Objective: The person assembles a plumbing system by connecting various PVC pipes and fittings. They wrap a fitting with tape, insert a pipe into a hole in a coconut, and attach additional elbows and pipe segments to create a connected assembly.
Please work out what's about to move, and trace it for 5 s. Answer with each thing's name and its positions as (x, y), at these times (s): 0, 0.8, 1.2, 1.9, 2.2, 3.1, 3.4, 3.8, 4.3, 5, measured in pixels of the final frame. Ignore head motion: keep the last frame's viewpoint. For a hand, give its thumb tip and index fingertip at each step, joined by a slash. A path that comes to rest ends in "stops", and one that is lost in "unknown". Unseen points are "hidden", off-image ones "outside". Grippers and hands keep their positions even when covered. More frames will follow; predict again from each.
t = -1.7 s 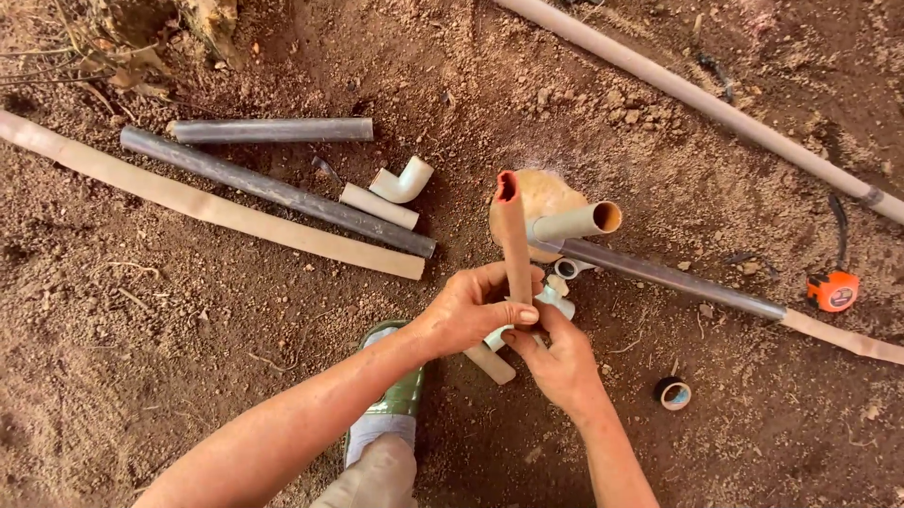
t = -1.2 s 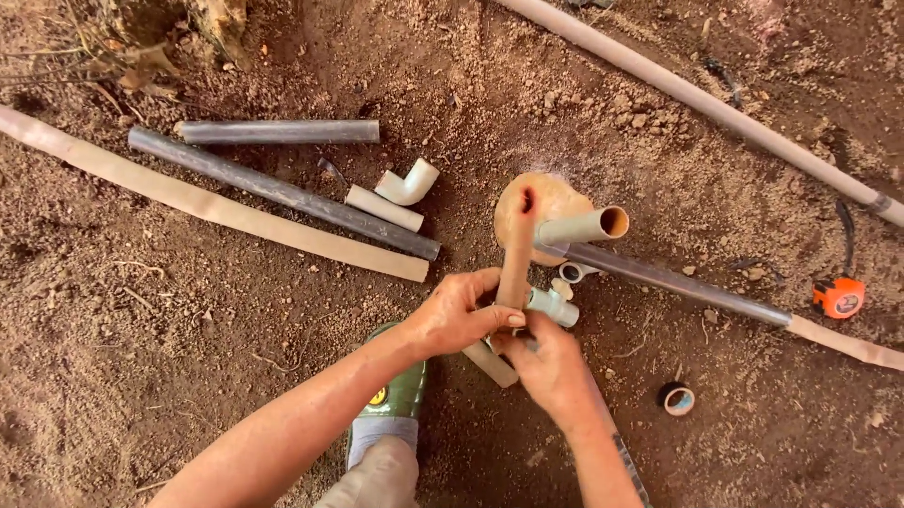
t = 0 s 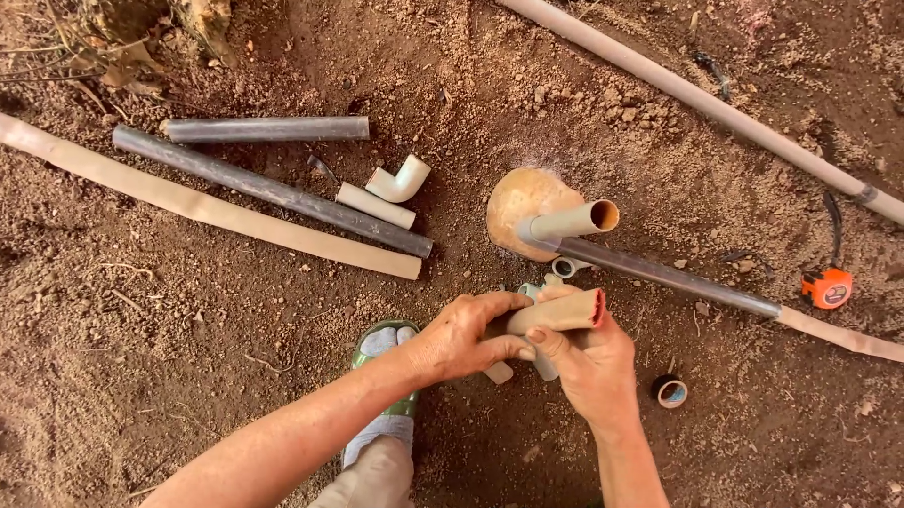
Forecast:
tan flexible hose with red lining: (555, 313) (547, 317) (563, 318) (576, 327) (578, 325) (634, 328) (649, 326) (666, 327) (759, 325) (789, 253)
grey PVC pipe assembly with elbow: (619, 262) (619, 262) (619, 262) (619, 262) (619, 262) (619, 262) (619, 262) (619, 262) (619, 262) (619, 292)
left hand: (535, 356)/(537, 308) (537, 348)/(537, 306) (544, 332)/(518, 337) (543, 363)/(541, 339) (518, 361)/(519, 324) (539, 347)/(528, 338) (527, 368)/(523, 331) (535, 354)/(525, 329) (573, 321)/(559, 252) (599, 252)/(580, 259)
right hand: (535, 335)/(541, 298) (531, 330)/(543, 299) (544, 321)/(557, 334) (589, 319)/(595, 312) (577, 333)/(581, 306) (534, 342)/(539, 322) (547, 344)/(551, 320) (534, 345)/(533, 322) (621, 313)/(617, 295) (647, 241)/(659, 220)

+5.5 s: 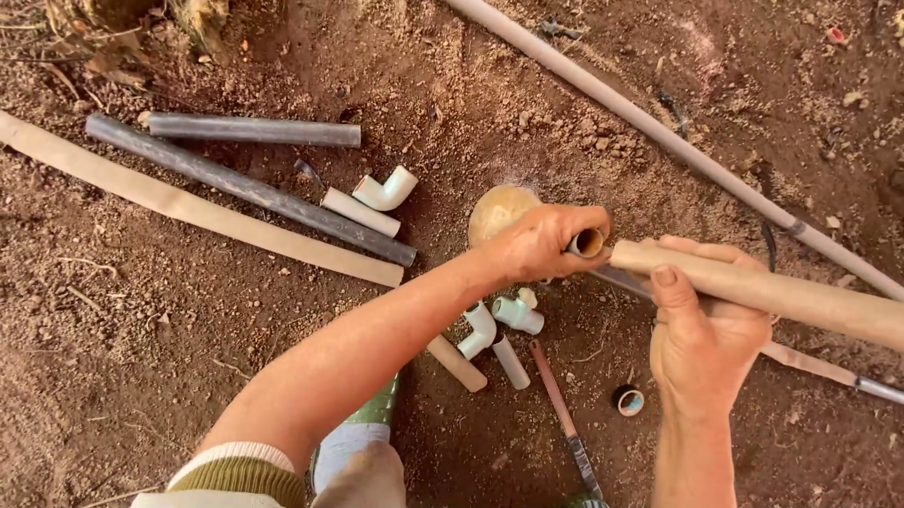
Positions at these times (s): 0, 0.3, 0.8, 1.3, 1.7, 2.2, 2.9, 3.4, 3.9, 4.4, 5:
tan flexible hose with red lining: (756, 289) (746, 283) (730, 265) (723, 242) (721, 235) (722, 242) (721, 250) (717, 254) (724, 268) (713, 269) (717, 279)
grey PVC pipe assembly with elbow: (621, 278) (616, 276) (604, 274) (601, 273) (605, 274) (601, 271) (597, 268) (593, 268) (591, 266) (578, 260) (580, 263)
left hand: (601, 251)/(595, 250) (589, 252)/(589, 246) (600, 257)/(591, 245) (607, 251)/(594, 243) (571, 263)/(602, 225) (571, 242)/(595, 220) (574, 241)/(591, 231) (568, 246)/(592, 221) (563, 247)/(593, 226) (564, 231)/(588, 233) (582, 234)/(580, 239)
right hand: (661, 266)/(689, 244) (630, 261)/(656, 235) (607, 242)/(625, 224) (594, 235)/(609, 218) (609, 230)/(648, 205) (606, 236)/(643, 211) (600, 231)/(641, 213) (597, 229)/(630, 213) (597, 239)/(621, 218) (598, 239)/(626, 220) (594, 244)/(633, 225)

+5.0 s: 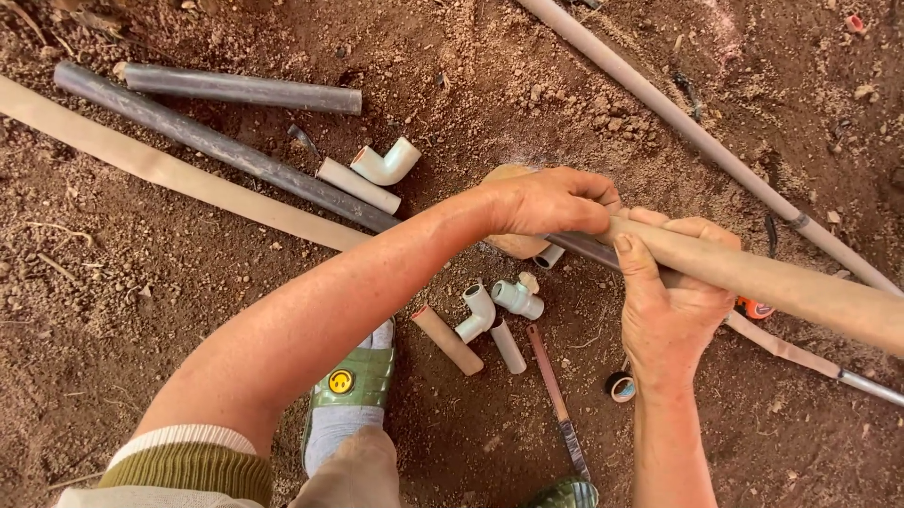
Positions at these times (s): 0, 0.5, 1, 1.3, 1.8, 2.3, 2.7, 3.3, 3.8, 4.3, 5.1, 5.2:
tan flexible hose with red lining: (751, 275) (738, 263) (746, 266) (745, 268) (733, 261) (741, 261) (702, 278) (681, 280) (683, 285) (692, 305) (685, 320) (685, 319)
grey PVC pipe assembly with elbow: (600, 253) (592, 250) (601, 252) (600, 253) (595, 252) (598, 252) (644, 302) (549, 279) (547, 279) (540, 277) (526, 270) (526, 269)
left hand: (606, 222)/(601, 228) (578, 223)/(612, 213) (584, 233)/(608, 211) (586, 232)/(609, 206) (581, 240)/(605, 203) (585, 234)/(605, 214) (536, 257)/(538, 236) (532, 267)/(538, 238) (532, 266)/(539, 243) (536, 266)/(544, 248) (525, 266)/(540, 251) (528, 268)/(544, 252)
right hand: (621, 233)/(665, 215) (612, 225)/(626, 210) (620, 228)/(641, 210) (619, 230)/(641, 211) (605, 226)/(641, 207) (607, 224)/(636, 208) (556, 242)/(562, 242) (544, 250)/(554, 246) (552, 253)/(554, 247) (548, 261)/(552, 255) (542, 269)/(549, 263) (542, 271)/(552, 265)

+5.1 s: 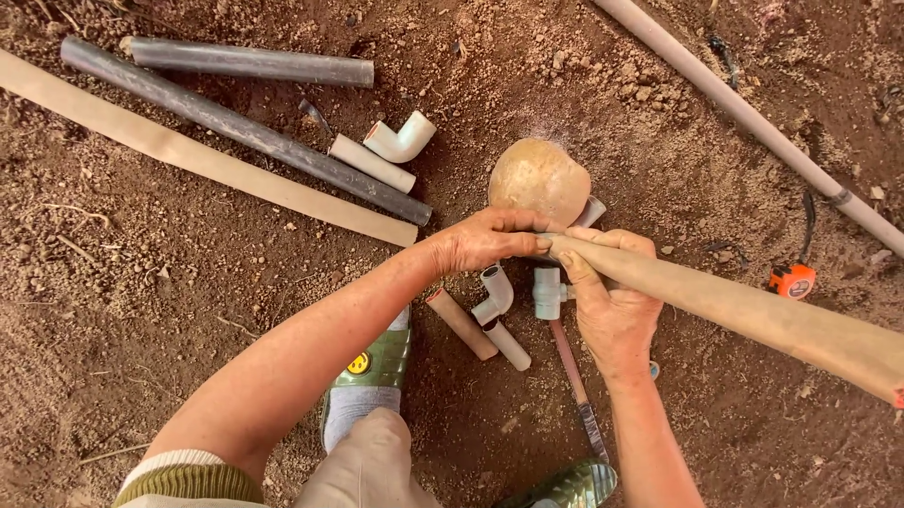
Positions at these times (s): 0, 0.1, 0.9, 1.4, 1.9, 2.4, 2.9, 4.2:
tan flexible hose with red lining: (723, 302) (724, 301) (713, 312) (720, 318) (719, 311) (714, 319) stops
grey PVC pipe assembly with elbow: (548, 248) (548, 248) (535, 254) (537, 259) (534, 258) (532, 259) hidden (532, 255)
left hand: (548, 244)/(564, 229) (551, 246)/(567, 230) (542, 234)/(555, 237) (553, 248)/(560, 249) (546, 244)/(557, 238) (534, 245)/(548, 233) (546, 261)/(556, 253) (547, 269)/(556, 239)
right hand: (567, 247)/(575, 241) (567, 249)/(578, 244) (550, 252)/(561, 251) (561, 259)/(562, 257) (559, 254)/(561, 251) (554, 258)/(560, 254) (550, 267)/(559, 264) (562, 261)/(558, 254)

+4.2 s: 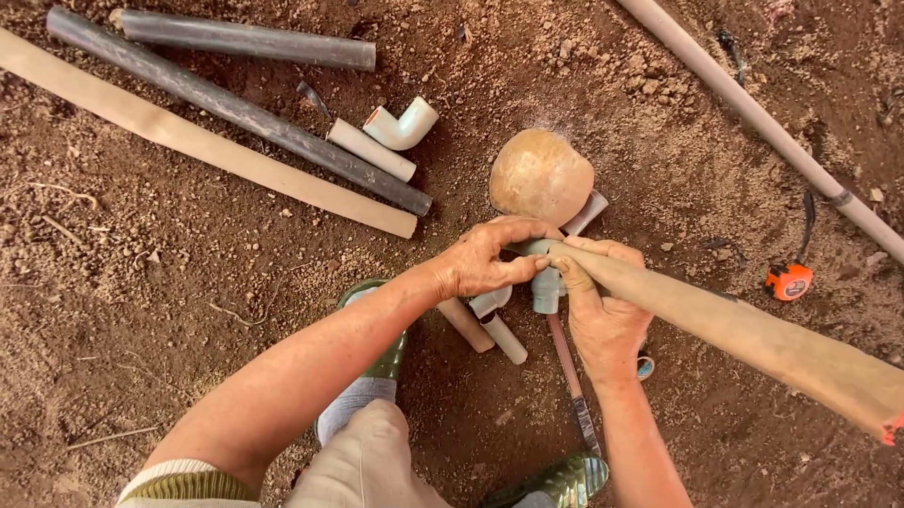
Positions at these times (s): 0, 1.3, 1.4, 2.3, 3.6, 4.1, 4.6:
tan flexible hose with red lining: (718, 323) (704, 321) (708, 323) (711, 319) (712, 331) (703, 338) (694, 336)
right hand: (566, 255)/(563, 247) (558, 253)/(551, 246) (554, 255)/(551, 248) (556, 252)/(559, 243) (561, 258)/(563, 254) (554, 261)/(544, 265) (542, 257)/(534, 249)

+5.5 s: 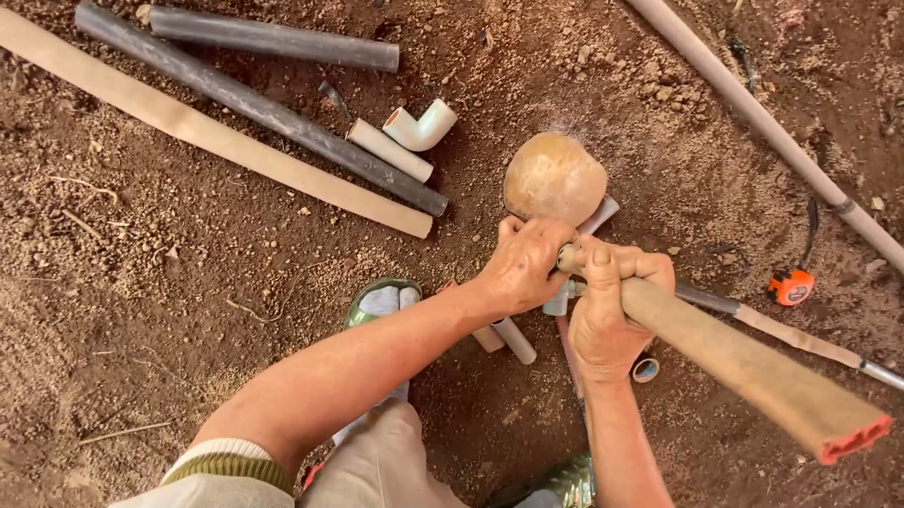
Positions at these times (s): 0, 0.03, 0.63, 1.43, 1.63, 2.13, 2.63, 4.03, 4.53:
tan flexible hose with red lining: (713, 343) (715, 340) (723, 326) (722, 317) (722, 317) (734, 314) (718, 326) (672, 392) (653, 397)
grey PVC pipe assembly with elbow: (562, 260) (563, 260) (555, 262) (549, 261) (553, 263) (557, 265) (549, 263) (599, 266) (600, 267)
left hand: (562, 272)/(565, 257) (562, 271)/(566, 257) (558, 274)/(563, 260) (568, 285)/(577, 245) (567, 281)/(570, 251) (582, 286)/(580, 262) (574, 283)/(571, 264) (535, 285)/(558, 268) (550, 296)/(563, 278)
right hand: (598, 243)/(606, 282) (601, 242)/(606, 282) (583, 249)/(605, 256) (588, 255)/(603, 251) (591, 250)/(609, 248) (595, 245)/(617, 246) (612, 248)/(619, 269) (564, 319)/(578, 290) (554, 329)/(572, 294)

